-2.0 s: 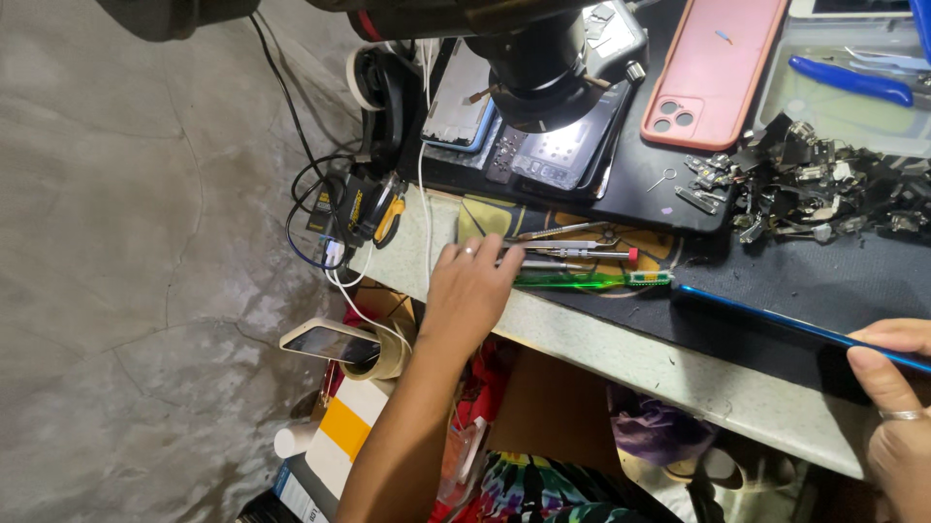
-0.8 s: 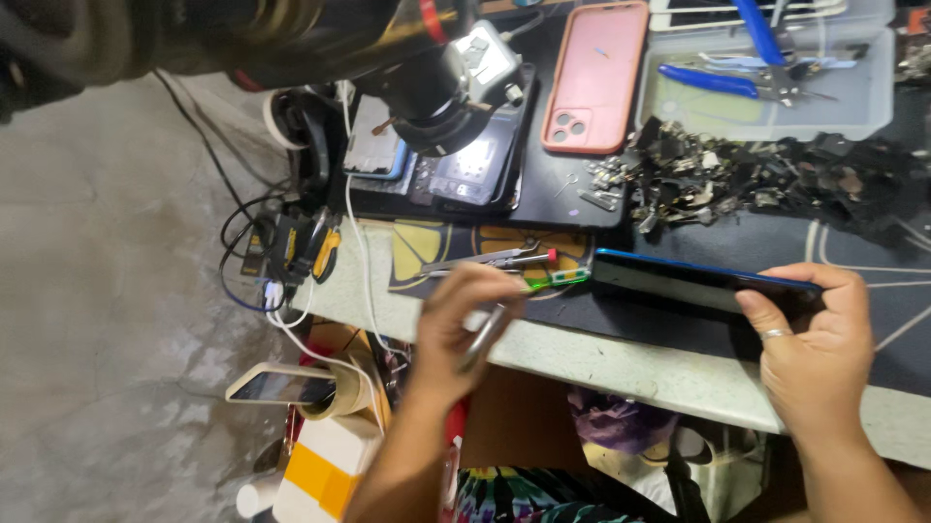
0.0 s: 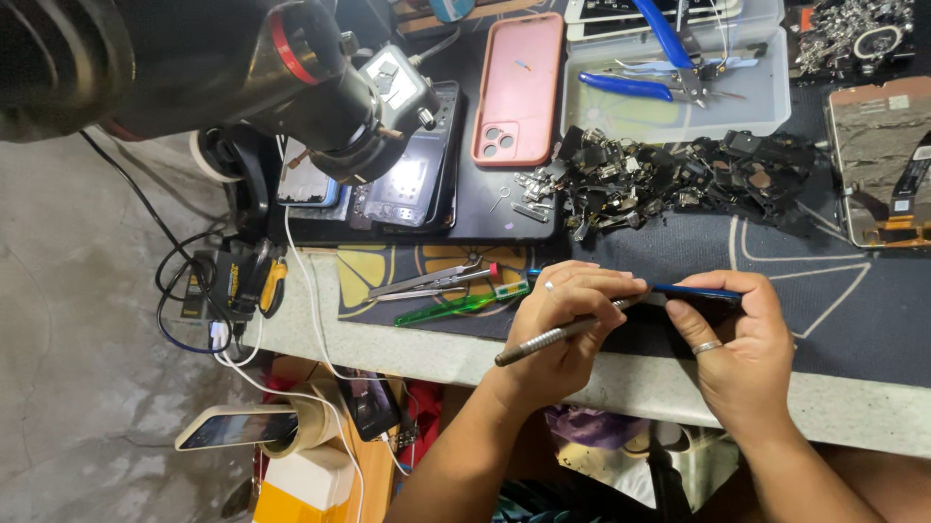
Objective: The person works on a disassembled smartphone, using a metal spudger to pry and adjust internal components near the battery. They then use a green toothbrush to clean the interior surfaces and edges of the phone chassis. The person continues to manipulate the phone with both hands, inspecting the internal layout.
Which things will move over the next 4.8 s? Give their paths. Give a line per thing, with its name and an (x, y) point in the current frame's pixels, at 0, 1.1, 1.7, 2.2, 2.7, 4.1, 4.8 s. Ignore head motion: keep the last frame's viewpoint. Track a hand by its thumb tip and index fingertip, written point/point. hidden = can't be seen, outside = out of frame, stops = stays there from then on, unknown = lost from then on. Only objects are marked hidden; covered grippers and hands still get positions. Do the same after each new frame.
silver metal spudger: (570, 330) (563, 336) (564, 321) (570, 363) (576, 380) (577, 397) (557, 357)
left hand: (625, 316)/(610, 313) (622, 325)/(603, 319) (619, 310)/(606, 307) (626, 329)/(613, 333) (627, 338)/(606, 354) (632, 348)/(604, 362) (616, 328)/(599, 339)
right hand: (672, 306)/(697, 283) (672, 310)/(693, 293) (670, 312)/(694, 297) (669, 311)/(692, 297) (670, 312)/(694, 298) stops

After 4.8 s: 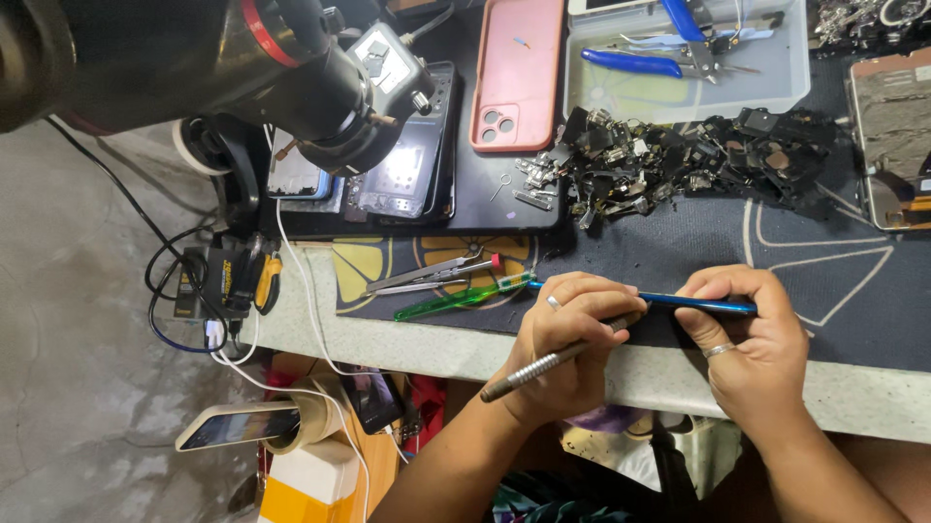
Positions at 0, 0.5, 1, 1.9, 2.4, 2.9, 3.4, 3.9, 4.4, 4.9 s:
blue smartphone: (647, 301) (647, 297) (647, 295) (667, 242) (725, 254) (724, 274) (729, 270) (726, 274) (728, 269) (718, 273)
silver metal spudger: (564, 354) (589, 398) (547, 341) (584, 330) (584, 320) (613, 363) (614, 362) (608, 362) (612, 371) (605, 397)
left hand: (626, 323)/(609, 336) (643, 343)/(617, 356) (593, 329)/(574, 320) (651, 338)/(638, 318) (658, 318)/(649, 297) (687, 302)/(669, 292) (690, 296)/(673, 285) (686, 299)/(665, 289) (691, 313)/(667, 296) (671, 340)/(649, 330)
right hand: (680, 307)/(706, 294) (680, 305)/(709, 292) (676, 300)/(710, 293) (727, 287)/(747, 289) (710, 298)/(739, 239) (678, 317)/(738, 257) (680, 324)/(737, 259) (677, 327)/(735, 260) (681, 319)/(732, 262) (692, 306)/(731, 259)

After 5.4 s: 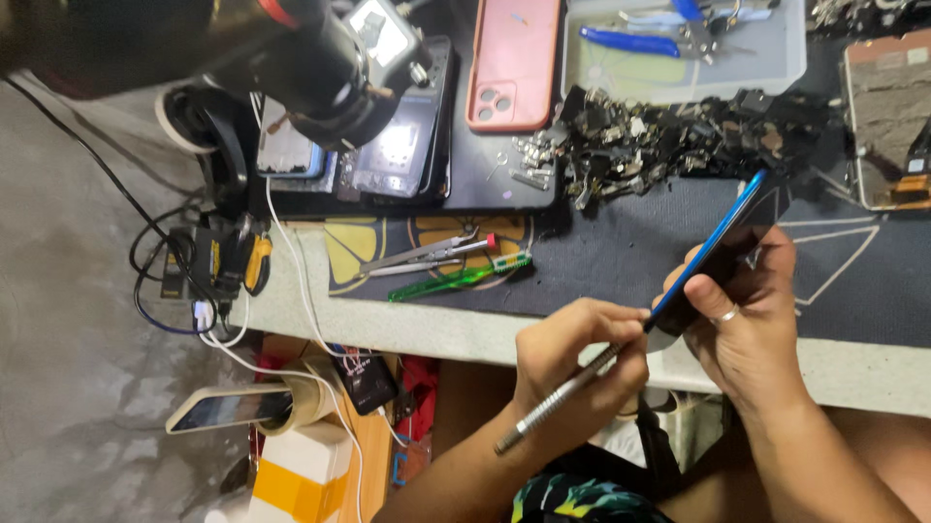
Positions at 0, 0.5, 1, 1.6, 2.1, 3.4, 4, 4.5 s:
blue smartphone: (716, 259) (719, 257) (723, 259) (708, 246) (728, 276) (712, 301) stops
silver metal spudger: (570, 388) (589, 412) (613, 438) (568, 400) (572, 396) (581, 400) (554, 391) (574, 408)
left hand: (642, 344)/(623, 328) (637, 346)/(631, 339) (646, 349)/(641, 342) (609, 310)/(594, 331) (630, 324)/(620, 325) (630, 347)/(635, 342) (615, 338)/(611, 336) (617, 354)/(616, 348)
right hand: (695, 283)/(735, 234) (676, 283)/(740, 234) (669, 281)/(743, 241) (690, 273)/(711, 248) (729, 285)/(823, 249) (669, 291)/(688, 294) (670, 291)/(692, 297) (649, 300)/(658, 292)

